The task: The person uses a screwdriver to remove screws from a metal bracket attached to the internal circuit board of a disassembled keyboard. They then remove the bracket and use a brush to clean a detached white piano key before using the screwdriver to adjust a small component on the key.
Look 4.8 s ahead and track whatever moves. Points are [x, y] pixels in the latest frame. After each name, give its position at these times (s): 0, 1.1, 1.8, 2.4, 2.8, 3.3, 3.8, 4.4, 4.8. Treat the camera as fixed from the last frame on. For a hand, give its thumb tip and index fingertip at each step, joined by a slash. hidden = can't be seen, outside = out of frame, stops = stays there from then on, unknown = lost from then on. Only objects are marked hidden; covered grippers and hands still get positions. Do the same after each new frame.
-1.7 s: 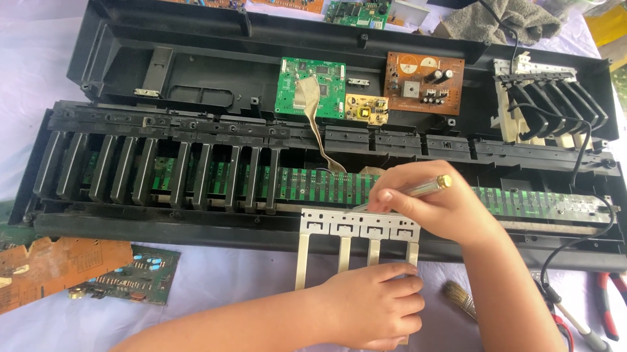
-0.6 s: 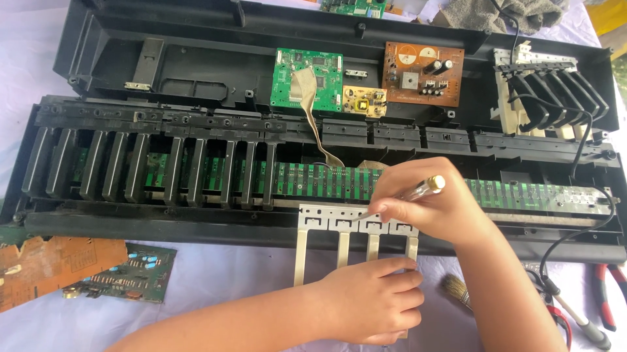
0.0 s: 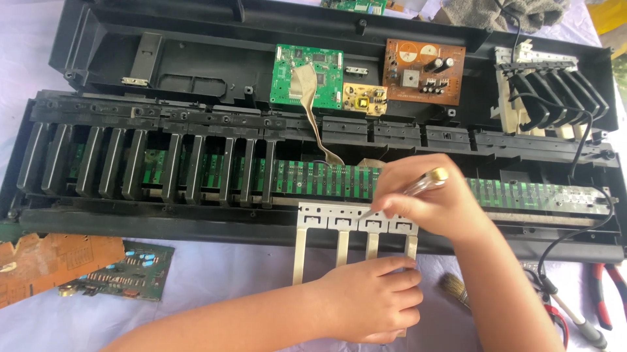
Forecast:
clear-handled tester screwdriver: [404, 194] [406, 181] [407, 184] [405, 188] [406, 189] [409, 185] [418, 186] stops
right hand: [375, 204]/[376, 212] [395, 165]/[384, 186] [393, 170]/[387, 192] [391, 169]/[387, 200] [390, 169]/[387, 200] [394, 162]/[390, 194] [395, 167]/[402, 199] [395, 170]/[404, 202] [393, 169]/[397, 199]

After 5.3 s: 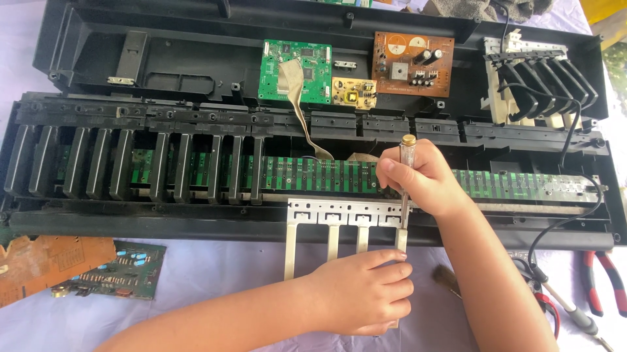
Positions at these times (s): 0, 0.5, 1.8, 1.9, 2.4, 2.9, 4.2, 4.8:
clear-handled tester screwdriver: [407, 181] [410, 184] [418, 185] [414, 194] [418, 202] [424, 202] [383, 217] [286, 122]
set of four white piano keys: [347, 257] [346, 258] [344, 258] [344, 258] [346, 254] [346, 259] [346, 256] [263, 213]
left hand: [396, 323]/[394, 301] [396, 323]/[393, 301] [399, 326]/[391, 305] [399, 327]/[390, 306] [396, 326]/[392, 304] [397, 323]/[394, 301] [384, 323]/[400, 311] outside/[42, 210]
right hand: [383, 161]/[387, 189] [387, 173]/[417, 183] [411, 160]/[409, 192] [412, 166]/[407, 201] [419, 174]/[411, 206] [428, 177]/[411, 204] [387, 219]/[382, 204] [262, 124]/[322, 149]

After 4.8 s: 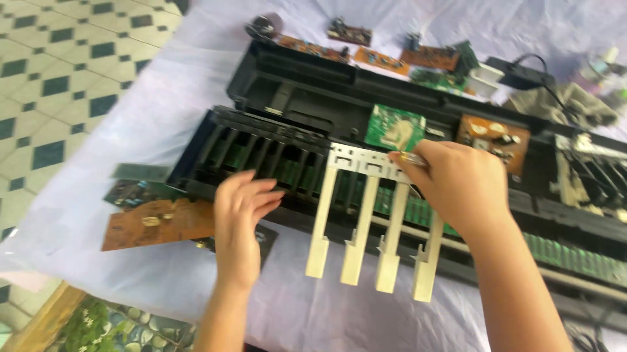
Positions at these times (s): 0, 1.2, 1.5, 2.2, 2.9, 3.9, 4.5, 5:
clear-handled tester screwdriver: [413, 158] [269, 113] [255, 115] [260, 110] [285, 121] [313, 151] [302, 150] [298, 128]
set of four white piano keys: [377, 219] [245, 159] [237, 157] [236, 157] [257, 167] [252, 171] [249, 170] [240, 161]
left hand: [245, 194]/[256, 176] [185, 187]/[170, 170] [177, 184]/[170, 171] [180, 187]/[171, 172] [202, 188]/[202, 173] [203, 185]/[205, 176] [199, 184]/[199, 177] [189, 180]/[185, 172]
right hand: [395, 157]/[436, 182] [266, 119]/[281, 123] [262, 123]/[270, 123] [264, 120]/[271, 116] [287, 129]/[298, 128] [314, 155]/[314, 139] [308, 161]/[310, 145] [288, 136]/[302, 126]

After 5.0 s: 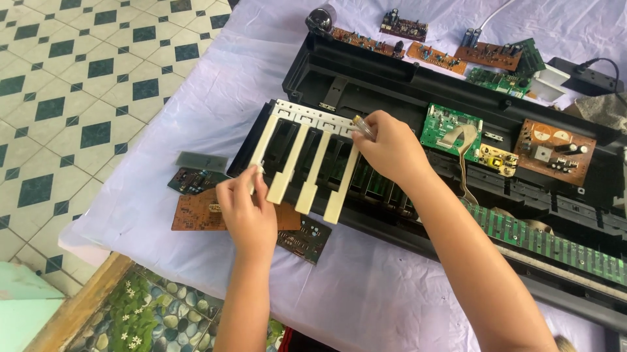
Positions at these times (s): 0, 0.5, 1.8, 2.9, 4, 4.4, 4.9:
clear-handled tester screwdriver: [364, 129] [340, 127] [390, 114] [375, 119] [393, 117] [382, 125] [388, 124]
set of four white piano keys: [307, 159] [285, 157] [311, 152] [301, 155] [318, 153] [315, 156] [314, 157]
left hand: [258, 175]/[256, 168] [241, 170]/[241, 166] [267, 174]/[260, 176] [254, 169]/[250, 173] [276, 171]/[272, 166] [272, 174]/[270, 170] [267, 172]/[267, 167]
right hand: [356, 137]/[366, 126] [332, 134]/[342, 127] [363, 124]/[370, 116] [355, 126]/[358, 124] [373, 122]/[375, 116] [369, 130]/[370, 125] [372, 130]/[371, 124]

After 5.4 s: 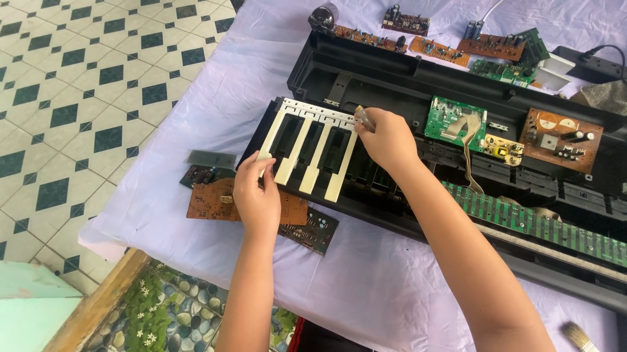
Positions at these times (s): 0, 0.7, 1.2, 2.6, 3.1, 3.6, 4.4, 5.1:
clear-handled tester screwdriver: [365, 120] [353, 170] [339, 219] [335, 230] [341, 234] outside outside outside
left hand: [268, 166]/[272, 163] [286, 171]/[291, 155] [295, 169]/[291, 159] [296, 171]/[294, 161] [305, 178]/[310, 151] [319, 184]/[323, 158] [345, 196]/[350, 173] [343, 194]/[349, 173]
right hand: [360, 126]/[364, 115] [354, 171]/[351, 161] [343, 217]/[332, 203] [338, 218]/[331, 205] [354, 225]/[336, 207] [434, 330]/[424, 311] [460, 337]/[446, 320] outside/[495, 331]

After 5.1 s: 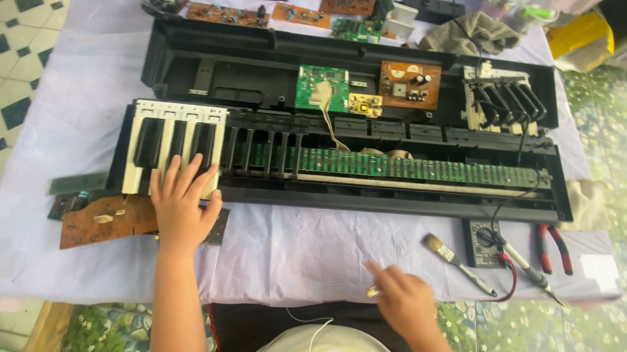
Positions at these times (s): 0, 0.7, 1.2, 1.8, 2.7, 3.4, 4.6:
clear-handled tester screwdriver: [376, 292] [453, 271] [463, 265] [373, 257] [372, 248] stops
set of black piano keys: [505, 98] [505, 98] [505, 98] [505, 98] [507, 91] [487, 96] [497, 103]
set of white piano keys: [495, 93] [495, 93] [495, 93] [495, 93] [495, 93] [495, 93] [530, 49]
left hand: [215, 189]/[216, 168] [308, 252]/[321, 241] [308, 246]/[316, 239] [292, 254]/[302, 241] [292, 245]/[300, 244] [285, 254]/[301, 245] [288, 251]/[299, 243]
right hand: [389, 281]/[369, 265] [457, 279]/[458, 269] [462, 264]/[466, 270] [362, 262]/[363, 239] [486, 107]/[501, 89] [483, 98]/[484, 110] [546, 34]/[548, 44]

